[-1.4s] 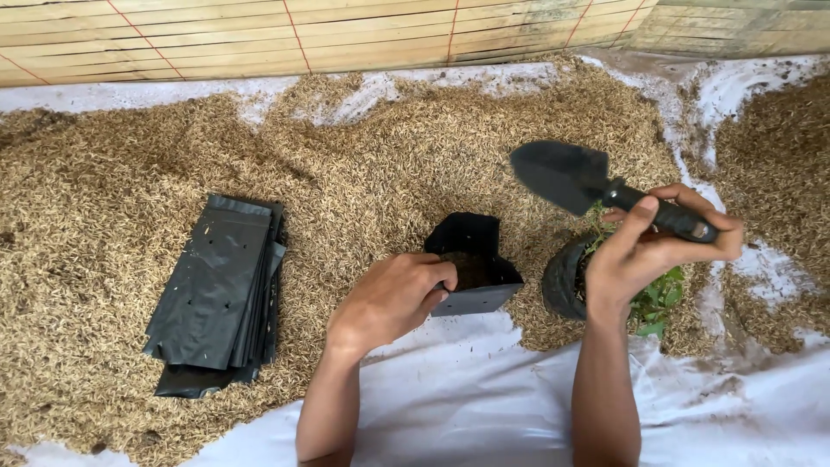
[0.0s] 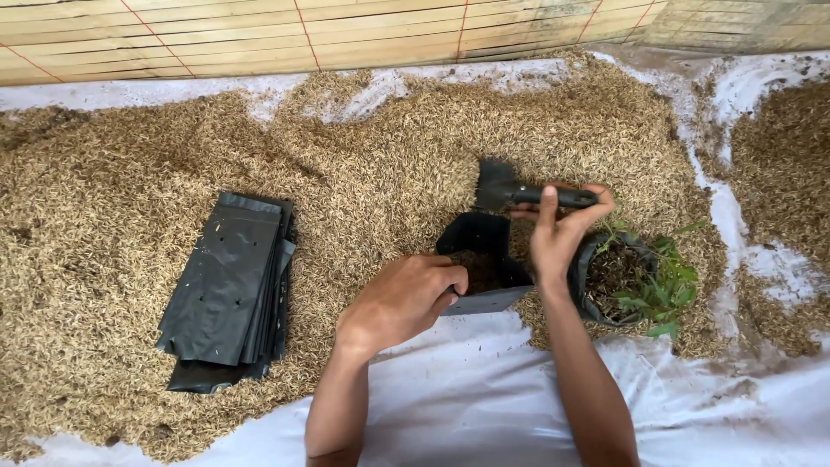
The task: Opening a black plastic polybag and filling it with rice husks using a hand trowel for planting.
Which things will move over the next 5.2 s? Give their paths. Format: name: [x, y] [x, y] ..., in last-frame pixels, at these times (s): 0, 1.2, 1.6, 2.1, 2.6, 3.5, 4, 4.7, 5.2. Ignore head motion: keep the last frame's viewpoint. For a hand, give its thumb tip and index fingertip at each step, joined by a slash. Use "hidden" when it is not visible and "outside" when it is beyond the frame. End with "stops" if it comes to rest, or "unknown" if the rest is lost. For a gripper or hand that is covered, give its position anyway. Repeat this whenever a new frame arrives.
black hand trowel: [516, 192] [535, 247] [518, 249] [501, 257] [493, 251] [487, 267] [493, 285] [506, 264] [513, 262]
open black polybag: [482, 265] [482, 286] [479, 280] [479, 283] [476, 278] [471, 282] [468, 278] [479, 282] [478, 283]
left hand: [446, 297]/[457, 294] [433, 261]/[438, 255] [433, 258]/[443, 249] [443, 254]/[445, 244] [433, 262]/[445, 243] [429, 266]/[444, 245] [429, 265]/[446, 242] [459, 269]/[481, 247] [462, 252]/[477, 232]
right hand: [551, 185]/[583, 181] [547, 235]/[627, 226] [521, 256]/[555, 241] [508, 267]/[533, 260] [504, 266]/[523, 265] [485, 272]/[507, 261] [491, 292]/[515, 280] [503, 265]/[521, 254] [516, 265]/[540, 259]

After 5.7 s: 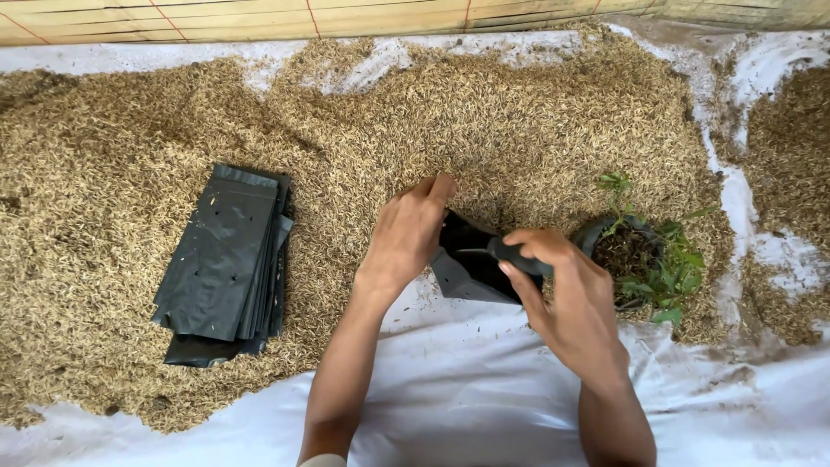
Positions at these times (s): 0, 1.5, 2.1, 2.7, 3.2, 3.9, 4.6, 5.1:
black hand trowel: [501, 250] [496, 258] [497, 268] [498, 276] [646, 242] [531, 284] [461, 287] [472, 229]
open black polybag: [475, 262] [474, 262] [477, 263] [478, 264] [500, 267] [386, 231] [368, 222] [371, 224]
left hand: [431, 208]/[448, 192] [424, 260]/[451, 244] [431, 277]/[437, 273] [429, 271]/[434, 276] [477, 313]/[486, 275] [358, 238]/[355, 219] [340, 228]/[332, 207] [346, 225]/[338, 219]
right hand: [504, 260]/[522, 248] [507, 273]/[526, 251] [517, 288]/[535, 269] [515, 296]/[532, 270] [677, 240]/[724, 252] [550, 309]/[557, 293] [482, 309]/[477, 285] [493, 248]/[483, 233]

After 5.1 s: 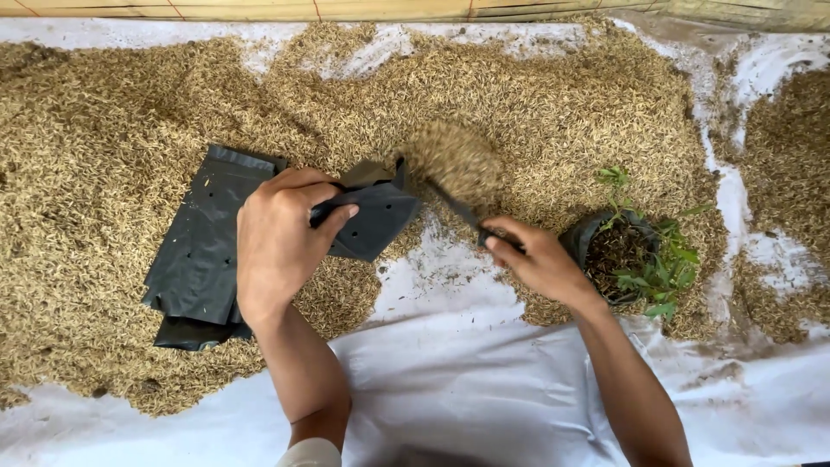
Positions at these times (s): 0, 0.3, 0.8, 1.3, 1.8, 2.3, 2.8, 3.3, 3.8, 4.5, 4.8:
black hand trowel: [472, 221] [515, 176] [485, 290] [474, 224] [489, 178] [515, 182] [485, 250] [488, 275] [493, 259] [511, 204] [517, 194]
open black polybag: [373, 211] [376, 215] [380, 217] [381, 225] [383, 231] [382, 232] [388, 232] [390, 233] [396, 236] [467, 259] [481, 252]
left hand: [348, 211]/[340, 205] [353, 215]/[345, 209] [358, 218]/[352, 213] [361, 221]/[355, 215] [364, 232]/[360, 218] [362, 232]/[360, 219] [367, 232]/[367, 219] [369, 232]/[367, 220] [372, 239]/[378, 226] [451, 257]/[460, 241] [467, 250]/[474, 236]
right hand: [493, 240]/[483, 225] [530, 201]/[516, 186] [514, 316]/[506, 307] [500, 235]/[493, 228] [520, 175]/[530, 180] [546, 209]/[545, 211] [507, 280]/[499, 264] [513, 306]/[504, 290] [516, 285]/[505, 265] [527, 220]/[521, 199] [536, 194]/[547, 175]

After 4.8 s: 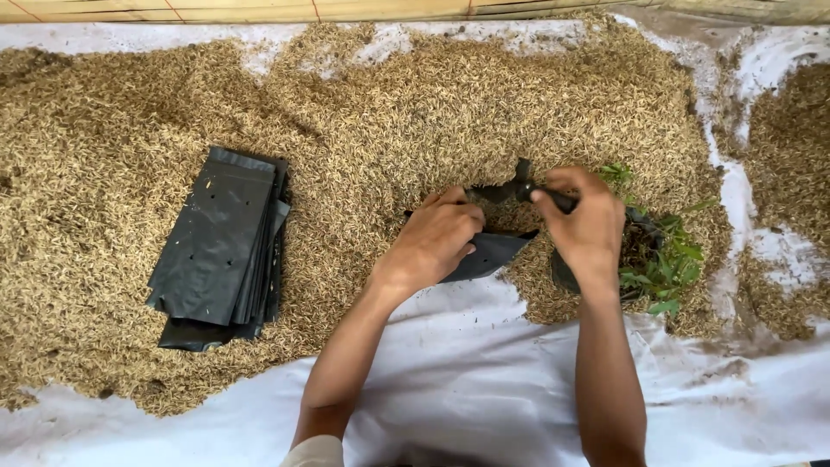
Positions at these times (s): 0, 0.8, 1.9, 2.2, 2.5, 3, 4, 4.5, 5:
black hand trowel: [519, 191] [559, 184] [575, 227] [510, 240] [511, 235] [504, 234] [510, 250] [507, 251] [523, 242]
left hand: [469, 247]/[476, 233] [448, 233]/[457, 209] [435, 240]/[420, 236] [431, 242]/[428, 230] [426, 234]/[425, 225] [554, 137]/[572, 132] [636, 198]/[655, 191] [622, 219]/[662, 205] [563, 159]/[578, 152]
right hand: [538, 190]/[549, 171] [605, 177]/[633, 168] [612, 213]/[693, 233] [514, 235]/[565, 228] [515, 242]/[555, 251] [490, 242]/[534, 225] [488, 257]/[519, 236] [485, 258]/[513, 239] [507, 248]/[529, 248]

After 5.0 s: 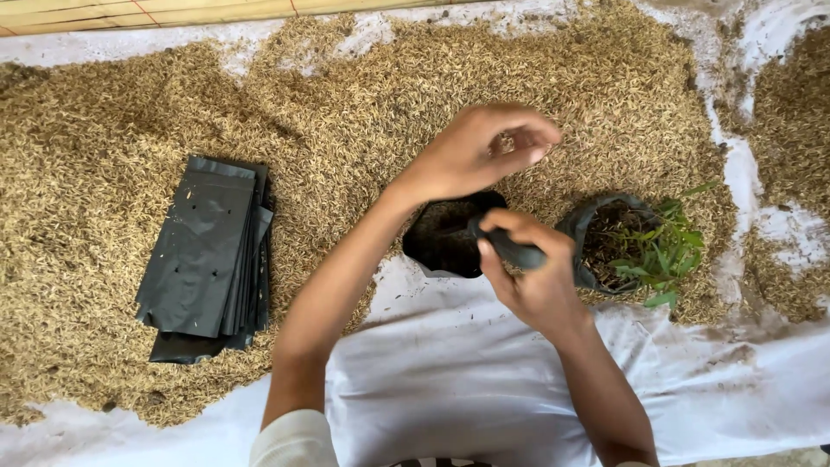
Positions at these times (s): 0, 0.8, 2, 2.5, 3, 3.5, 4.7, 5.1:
black hand trowel: [498, 239] [492, 223] [474, 224] [465, 210] [454, 194] [452, 190] [457, 201] [458, 204]
left hand: [539, 148]/[555, 139] [489, 229]/[499, 201] [476, 240]/[475, 203] [461, 227]/[461, 187] [455, 217]/[453, 172] [454, 211]/[451, 168] [458, 223]/[455, 179] [456, 225]/[457, 180]
right hand: [482, 246]/[505, 245] [475, 256]/[494, 198] [658, 223]/[662, 223] [667, 228]/[665, 230] [604, 209]/[606, 208] [608, 210]/[592, 196] [614, 225]/[610, 216] [626, 221]/[620, 208]

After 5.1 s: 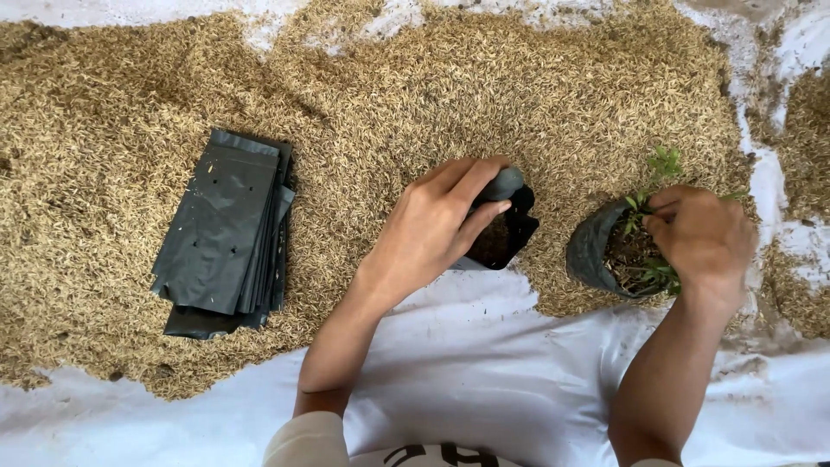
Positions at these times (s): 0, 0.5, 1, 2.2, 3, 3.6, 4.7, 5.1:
black hand trowel: [503, 184] [502, 185] [504, 186] [525, 196] [514, 218] [620, 167] [554, 131] [581, 127]
open black polybag: [498, 232] [498, 232] [498, 232] [498, 232] [474, 221] [482, 220] stops
left hand: [498, 207]/[505, 160] [499, 208]/[505, 160] [500, 208]/[506, 161] [470, 189]/[466, 159] [462, 175]/[462, 166] [448, 172]/[457, 167] [436, 162]/[448, 155] [412, 244]/[438, 206]
right hand: [660, 217]/[656, 203] [708, 216]/[704, 233] [710, 221]/[671, 213] [506, 204]/[561, 168] [503, 224]/[527, 203] [668, 143]/[779, 161] [595, 121]/[640, 116] [633, 111]/[668, 113]

